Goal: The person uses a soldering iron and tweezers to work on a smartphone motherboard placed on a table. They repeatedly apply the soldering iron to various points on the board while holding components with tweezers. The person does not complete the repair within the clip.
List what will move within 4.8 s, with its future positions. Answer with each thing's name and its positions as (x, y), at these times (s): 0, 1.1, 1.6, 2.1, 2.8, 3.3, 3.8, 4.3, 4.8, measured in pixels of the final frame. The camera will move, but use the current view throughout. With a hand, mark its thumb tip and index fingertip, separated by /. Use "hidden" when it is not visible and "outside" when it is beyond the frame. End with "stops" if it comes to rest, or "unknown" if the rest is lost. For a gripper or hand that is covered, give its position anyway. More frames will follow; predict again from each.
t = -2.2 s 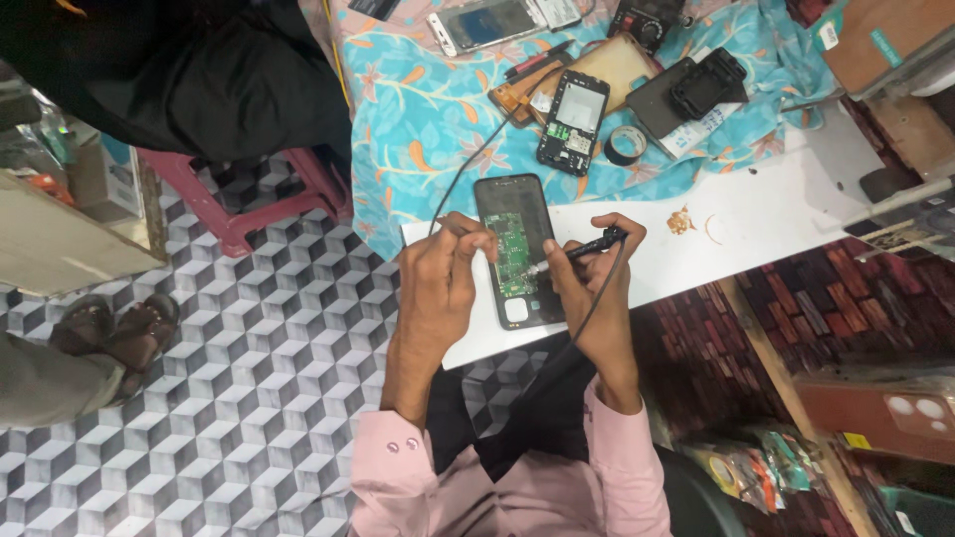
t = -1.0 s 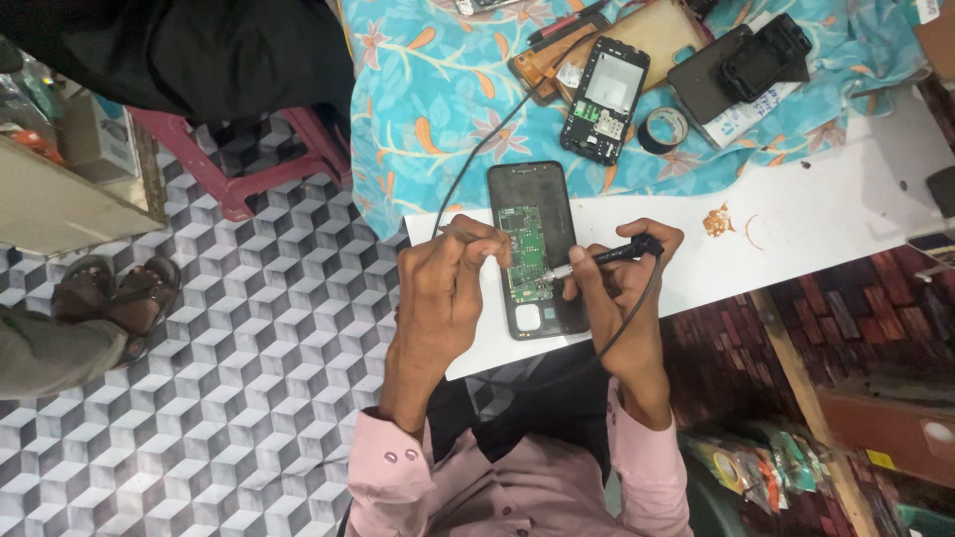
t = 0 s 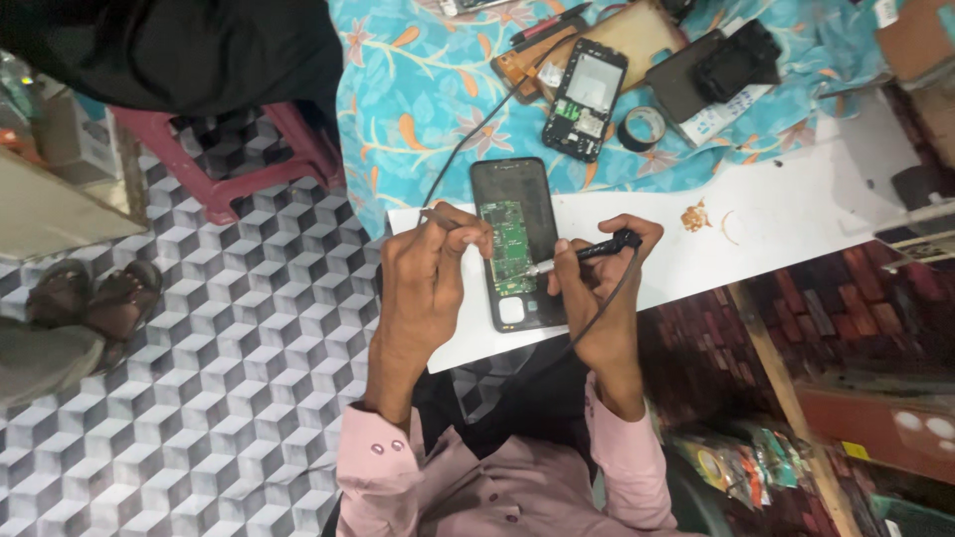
metal tweezers: (449, 224) (442, 224) (447, 224) (423, 216) (432, 227) stops
left hand: (470, 220)/(476, 233) (464, 225)/(472, 235) (466, 223)/(471, 234) (444, 215)/(462, 233) (455, 226)/(468, 238) stops
right hand: (562, 244)/(605, 228) (570, 236)/(615, 223) (568, 232)/(613, 221) (565, 239)/(612, 225) (564, 229)/(614, 210) (572, 233)/(616, 216) stops

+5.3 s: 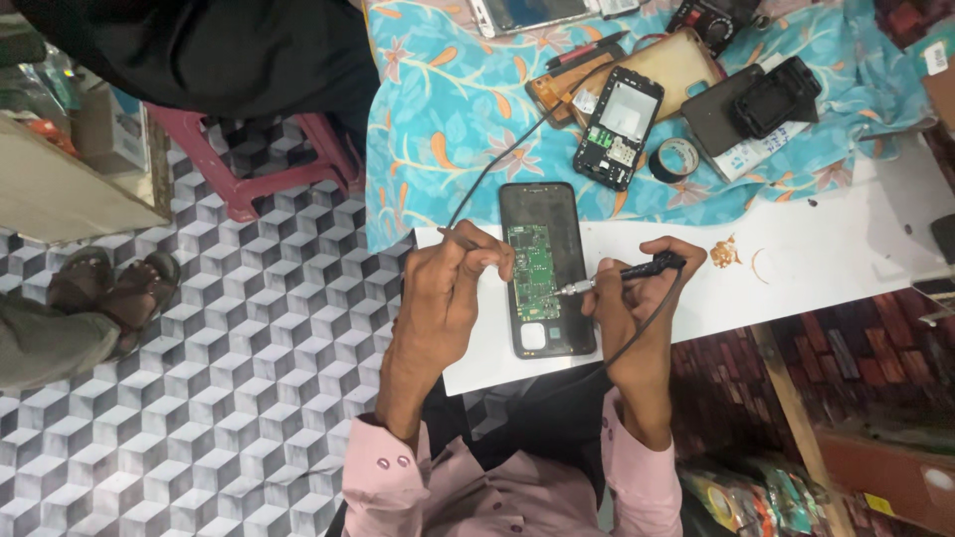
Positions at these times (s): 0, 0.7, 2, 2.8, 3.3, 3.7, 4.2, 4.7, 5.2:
black soldering iron: (625, 274) (605, 276) (606, 274) stops
right hand: (606, 265)/(648, 249) (586, 264)/(628, 248) (589, 260)/(630, 246) (586, 261)/(628, 246) (591, 258)/(632, 246) (592, 259)/(633, 245) (595, 260)/(639, 244) (587, 260)/(631, 247) (588, 263)/(631, 248)

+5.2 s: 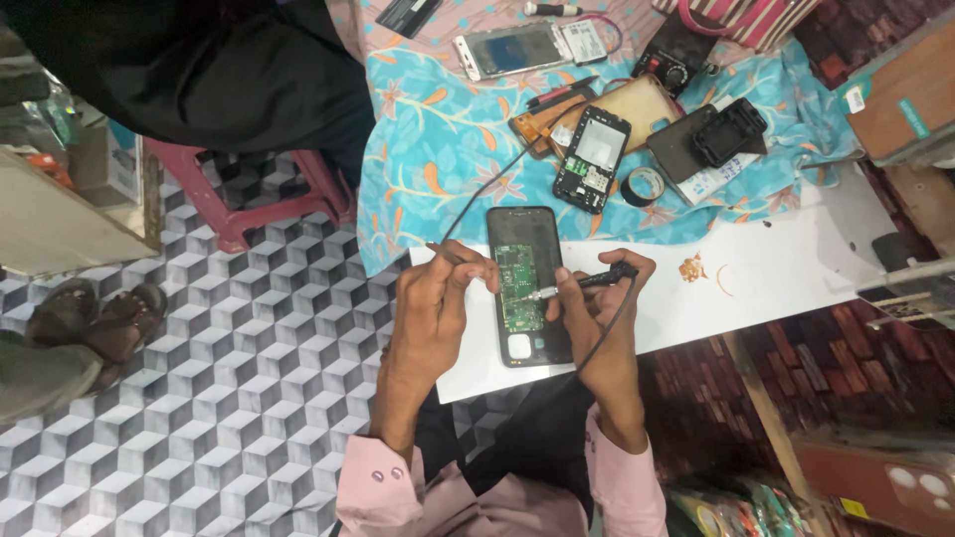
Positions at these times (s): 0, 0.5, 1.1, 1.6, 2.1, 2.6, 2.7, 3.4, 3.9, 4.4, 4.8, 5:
black soldering iron: (583, 282) (601, 292) (579, 259) (577, 258) (580, 260) (585, 265) (582, 264) (581, 260) (570, 254) (586, 256) (583, 260) (582, 264)
metal tweezers: (455, 260) (456, 261) (470, 306) (471, 309) (460, 304) (466, 313) (454, 308) (452, 299) (459, 295) (460, 297) (466, 295) (454, 253)
left hand: (472, 259)/(483, 272) (470, 261)/(482, 273) (483, 308)/(493, 313) (478, 314)/(492, 314) (473, 302)/(480, 313) (482, 311)/(486, 324) (471, 306)/(481, 317) (468, 298)/(477, 307) (472, 298)/(484, 298) (479, 296)/(486, 300) (480, 292)/(489, 298) (471, 256)/(480, 261)
right hand: (562, 274)/(600, 260) (587, 278)/(625, 268) (565, 254)/(602, 238) (564, 252)/(599, 238) (566, 253)/(597, 236) (575, 253)/(609, 240) (572, 253)/(605, 241) (570, 248)/(603, 238) (555, 245)/(590, 237) (574, 246)/(610, 235) (571, 249)/(607, 240) (570, 251)/(605, 243)

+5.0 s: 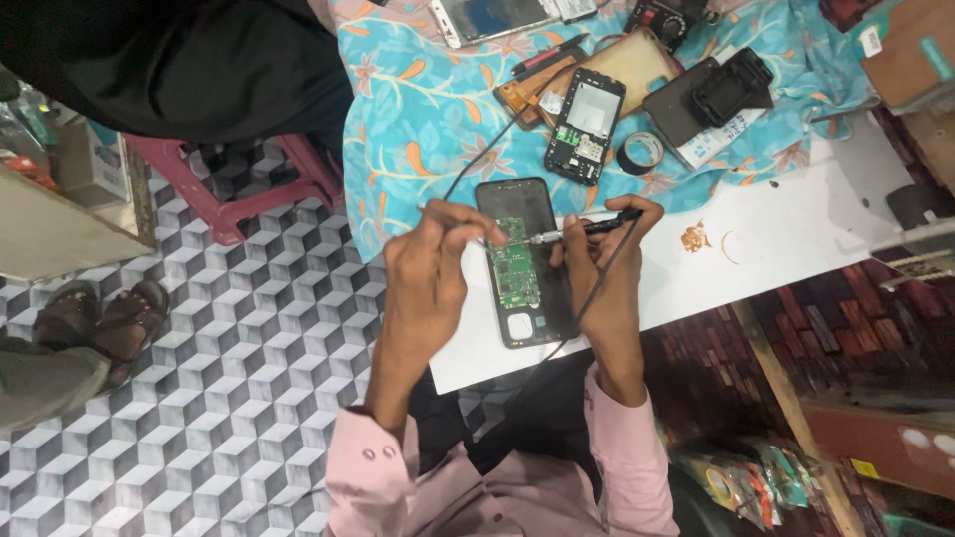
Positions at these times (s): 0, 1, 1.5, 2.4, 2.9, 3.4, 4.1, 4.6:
black soldering iron: (585, 228) (603, 239) (587, 242) stops
right hand: (572, 216)/(608, 205) (589, 226)/(626, 210) (574, 227)/(612, 214) stops

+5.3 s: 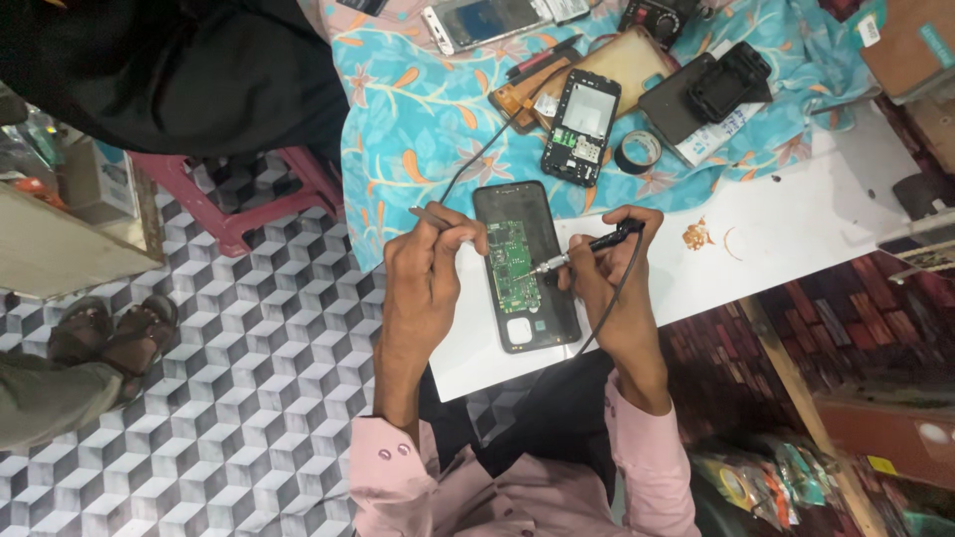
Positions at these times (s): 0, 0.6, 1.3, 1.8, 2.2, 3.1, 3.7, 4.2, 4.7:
black soldering iron: (588, 248) (590, 251) (593, 252) (596, 250) (597, 250) (594, 257) (584, 255) (575, 260) (570, 254)
right hand: (576, 237)/(606, 219) (578, 242)/(606, 224) (580, 243)/(609, 218) (584, 247)/(611, 223) (582, 247)/(611, 221) (583, 248)/(613, 229) (569, 248)/(601, 228) (558, 256)/(592, 234) (552, 246)/(590, 222)

